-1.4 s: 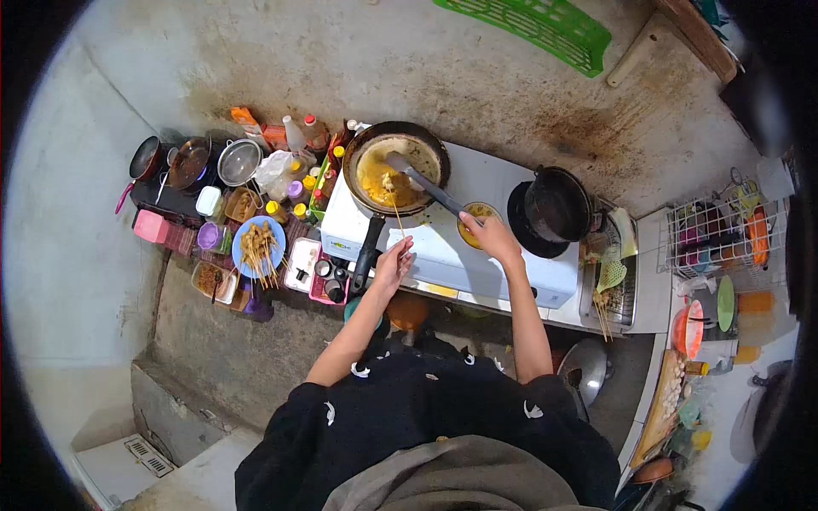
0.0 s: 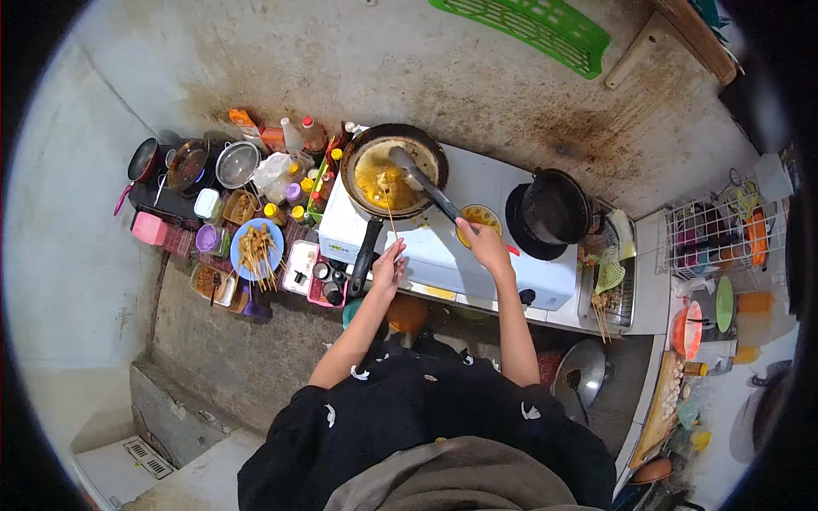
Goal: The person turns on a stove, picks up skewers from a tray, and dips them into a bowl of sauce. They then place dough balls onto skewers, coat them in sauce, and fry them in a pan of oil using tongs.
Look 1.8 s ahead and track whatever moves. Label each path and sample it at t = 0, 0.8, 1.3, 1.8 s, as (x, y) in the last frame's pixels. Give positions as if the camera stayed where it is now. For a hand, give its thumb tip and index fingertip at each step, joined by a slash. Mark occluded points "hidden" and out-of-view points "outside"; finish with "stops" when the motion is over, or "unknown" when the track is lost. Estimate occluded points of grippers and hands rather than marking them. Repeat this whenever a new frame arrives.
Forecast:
black and metal tongs: (432, 190) (428, 198) (426, 193) (511, 184)
right hand: (459, 221)/(466, 235) (457, 223)/(467, 243) (455, 222)/(463, 244) (519, 229)/(539, 220)

